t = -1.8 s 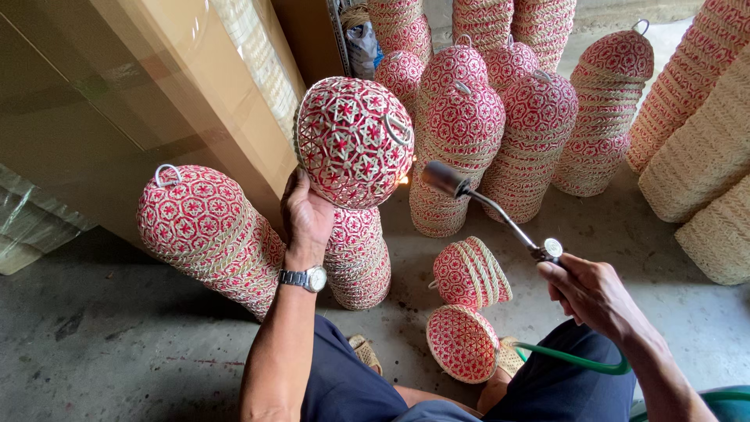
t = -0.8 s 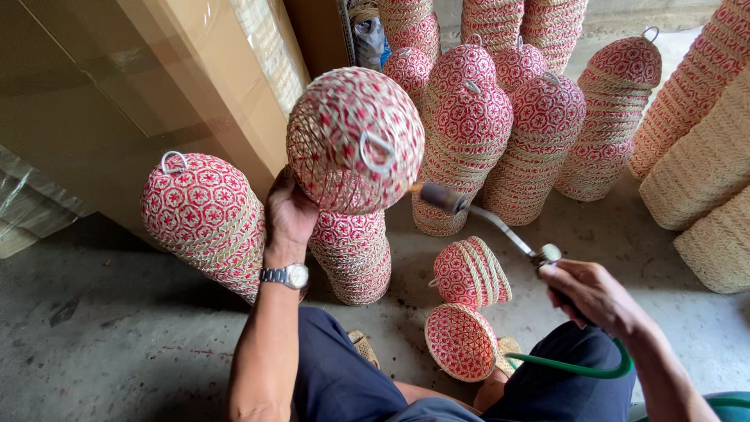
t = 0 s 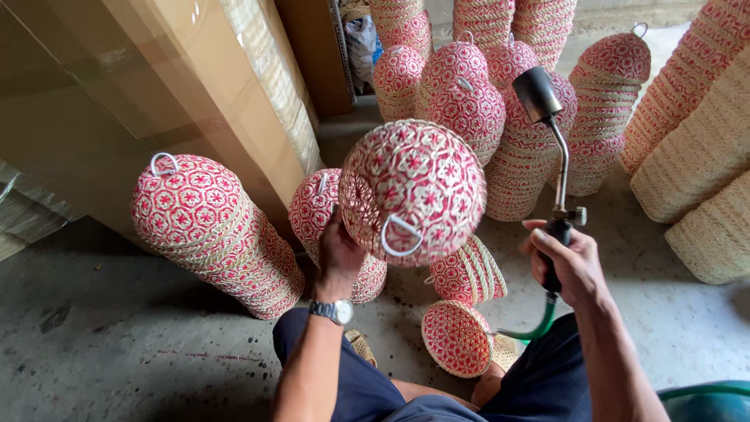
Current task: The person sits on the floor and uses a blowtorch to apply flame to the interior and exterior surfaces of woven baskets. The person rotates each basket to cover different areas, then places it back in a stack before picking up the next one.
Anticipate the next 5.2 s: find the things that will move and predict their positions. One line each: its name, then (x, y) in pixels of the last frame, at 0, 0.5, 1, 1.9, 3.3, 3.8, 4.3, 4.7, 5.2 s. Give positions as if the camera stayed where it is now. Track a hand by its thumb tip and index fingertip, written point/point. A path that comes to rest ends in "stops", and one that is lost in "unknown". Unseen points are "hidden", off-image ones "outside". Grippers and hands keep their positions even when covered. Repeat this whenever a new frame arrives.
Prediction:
gas blowtorch with green hose: (562, 182) (540, 199) (446, 239) (514, 256) (511, 222) (468, 248) (517, 231) (529, 231) (483, 234)
red and cream woven dome basket: (412, 192) (460, 238) (464, 235) (413, 214) (439, 247) (423, 225) (412, 218) (411, 214) (425, 205)
left hand: (342, 207)/(362, 193) (381, 253)/(365, 247) (451, 255)/(419, 223) (373, 235)/(376, 225) (396, 274)/(404, 262) (398, 260)/(387, 236) (384, 254)/(369, 220) (380, 250)/(368, 223) (400, 249)/(396, 224)
right hand: (536, 231)/(527, 224) (513, 252)/(514, 249) (450, 284)/(456, 280) (527, 301)/(538, 317) (524, 262)/(523, 270) (493, 289)/(494, 278) (540, 266)/(548, 288) (554, 264)/(566, 290) (501, 267)/(512, 269)

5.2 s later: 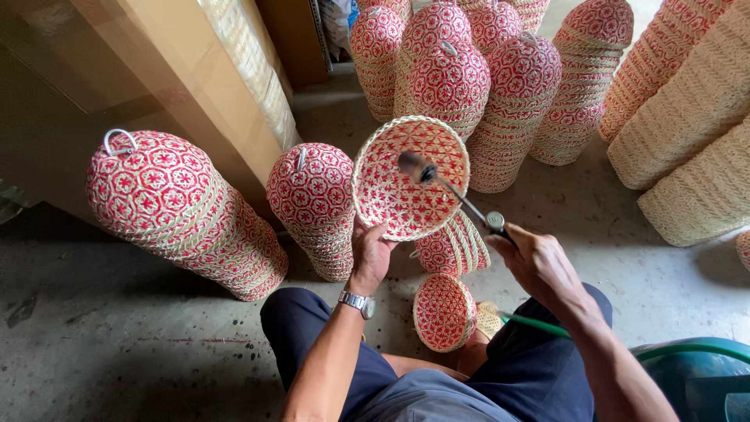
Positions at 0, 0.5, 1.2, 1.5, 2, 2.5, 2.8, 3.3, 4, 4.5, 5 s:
gas blowtorch with green hose: (471, 207) (455, 233) (484, 209) (483, 216) (505, 218) (519, 207) (527, 203) (526, 202) (546, 228) (531, 217) (505, 216)
red and cream woven dome basket: (410, 178) (392, 168) (390, 158) (370, 151) (366, 147) (372, 153) (376, 159) (385, 181) (368, 181) (340, 183) (344, 199)
left hand: (385, 226)/(380, 199) (372, 213)/(356, 191) (368, 209)/(345, 191) (358, 202)/(339, 187) (343, 196)/(329, 179) (325, 185)/(326, 180) (325, 178)/(332, 181) (335, 160)/(334, 178) (334, 130)/(345, 93) (308, 139)/(322, 116) (335, 189)/(322, 152)
right hand: (490, 241)/(500, 243) (481, 263)/(489, 261) (503, 250)/(512, 252) (505, 262)/(514, 268) (530, 258)/(535, 282) (546, 244)/(550, 271) (553, 239)/(560, 272) (556, 231)/(562, 266) (583, 258)/(583, 287) (566, 251)/(568, 280) (537, 244)/(547, 273)

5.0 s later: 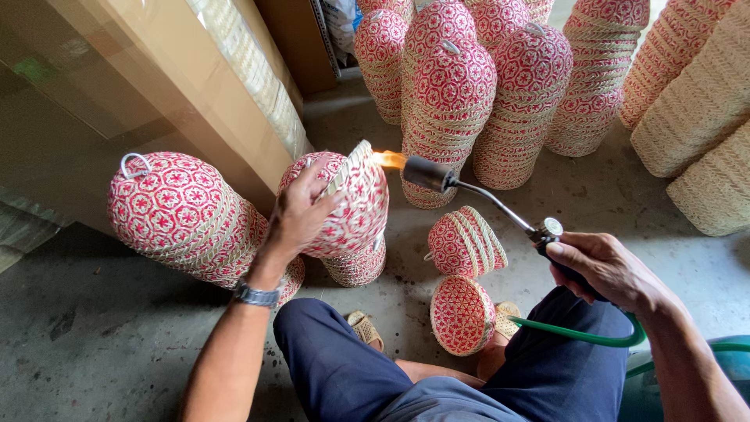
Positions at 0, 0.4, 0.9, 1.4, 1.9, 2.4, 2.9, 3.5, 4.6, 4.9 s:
gas blowtorch with green hose: (512, 216) (509, 219) (532, 197) (541, 202) (522, 206) (511, 211) (527, 187) (504, 193) (530, 201) (517, 195)
red and cream woven dome basket: (348, 205) (323, 187) (301, 144) (314, 183) (320, 183) (322, 182) (310, 190) stops
red and cream woven dome basket: (463, 315) (463, 315) (463, 315) (463, 315) (463, 315) (463, 315) (463, 315) (453, 317) (451, 258) (441, 253)
left hand: (338, 195)/(325, 160) (252, 185)/(258, 162) (256, 189)/(264, 173) (272, 219)/(275, 215) (315, 171)/(295, 149) (307, 160)/(300, 143) (443, 290)/(441, 283) (484, 312)/(482, 318) (453, 320)/(443, 282) (412, 291)/(403, 266)
right hand: (545, 244)/(558, 273) (544, 245)/(541, 268) (559, 237)/(542, 238) (564, 243)/(551, 243) (544, 246)/(532, 244) (531, 247)/(520, 246) (532, 232)/(524, 224) (512, 236)/(501, 230) (510, 252)/(518, 251) (499, 245)/(511, 244)

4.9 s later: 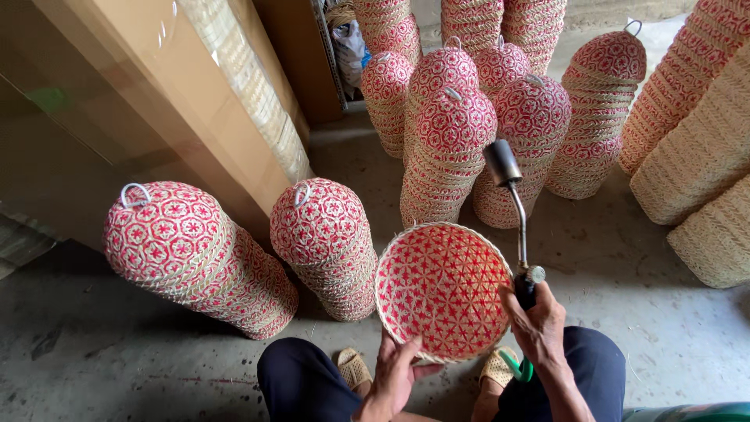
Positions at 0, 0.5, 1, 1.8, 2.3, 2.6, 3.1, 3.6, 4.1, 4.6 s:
gas blowtorch with green hose: (523, 238) (465, 252) (487, 265) (532, 253) (535, 239) (541, 242) (505, 263) (542, 256) (549, 226) (492, 230)
red and cream woven dome basket: (444, 292) (410, 212) (387, 197) (388, 198) (414, 220) (415, 232) (427, 238) (423, 221) (457, 269) (447, 313)
left hand: (414, 333)/(405, 305) (390, 264)/(372, 243) (373, 255)/(335, 233) (358, 248)/(338, 222) (371, 251)/(363, 232) (370, 250)/(362, 220) (381, 255)/(376, 250) (393, 267)/(386, 248) (418, 307)/(392, 270) (412, 268)/(407, 268)
right hand: (503, 288)/(516, 288) (485, 302)/(490, 298) (501, 316)/(509, 323) (550, 299)/(557, 327) (556, 280)/(561, 306) (564, 281)/(578, 312) (535, 305)/(546, 329) (548, 310)/(548, 324) (521, 275)/(532, 280) (500, 283)/(512, 274)

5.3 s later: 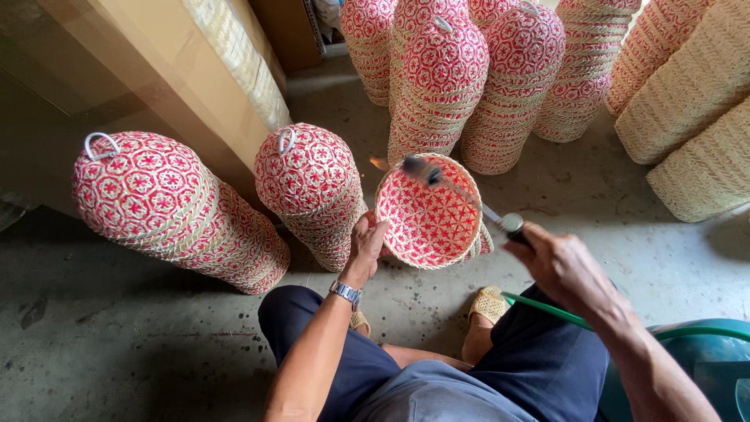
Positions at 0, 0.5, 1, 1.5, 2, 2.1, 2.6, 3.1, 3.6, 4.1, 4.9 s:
gas blowtorch with green hose: (483, 207) (525, 194) (508, 168) (543, 195) (516, 226) (523, 209) (543, 201) (570, 216) (576, 222) (579, 232) (538, 235)
red and cream woven dome basket: (429, 211) (410, 191) (404, 176) (389, 152) (377, 132) (378, 130) (374, 140) (383, 147) (387, 164) (386, 174) (384, 178)
left hand: (386, 223)/(387, 211) (374, 221)/(374, 207) (372, 216)/(369, 195) (367, 200)/(371, 184) (376, 190)/(371, 180) (377, 189)/(371, 182) (374, 196)/(376, 191) (360, 193)/(362, 186) (343, 168)/(344, 171) (332, 134)/(330, 139) (387, 143)/(370, 117)
right hand: (507, 250)/(524, 247) (550, 234)/(563, 233) (536, 210)/(550, 211) (568, 231)/(587, 245) (547, 260)/(566, 272) (546, 260)/(560, 267) (564, 248)/(583, 272) (603, 258)/(615, 284) (617, 263)/(619, 283) (622, 273)/(603, 275) (573, 267)/(592, 299)

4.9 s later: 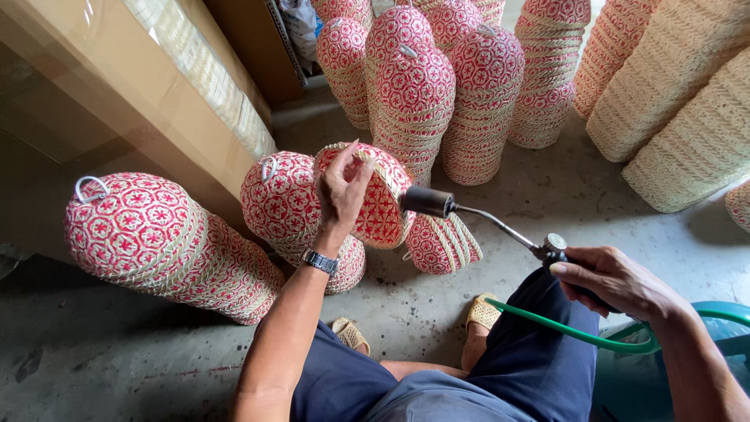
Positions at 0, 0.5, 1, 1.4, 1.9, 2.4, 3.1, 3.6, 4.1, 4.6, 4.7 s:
gas blowtorch with green hose: (516, 236) (543, 217) (540, 209) (540, 209) (547, 205) (531, 222) (535, 207) (535, 201) (523, 195) (506, 212) (510, 208)
red and cream woven dome basket: (369, 196) (383, 214) (394, 169) (381, 203) (355, 209) (344, 199) (340, 163) (323, 172) (321, 159) stops
left hand: (368, 163)/(352, 142) (380, 167)/(358, 155) (361, 182)/(368, 181) (326, 188)/(333, 191) (311, 186)/(315, 190) (276, 186)/(283, 184) (286, 182)/(289, 175) (240, 190)/(249, 184) (245, 183)/(266, 162) stops
right hand: (550, 262)/(572, 291) (574, 255)/(582, 281) (570, 250)/(584, 278) (579, 241)/(595, 269) (581, 236)/(607, 262) (577, 251)/(596, 274) (579, 243)/(596, 267) (578, 235)/(586, 260) (557, 233)/(572, 259) (536, 247)/(554, 273) (542, 242)/(556, 267)

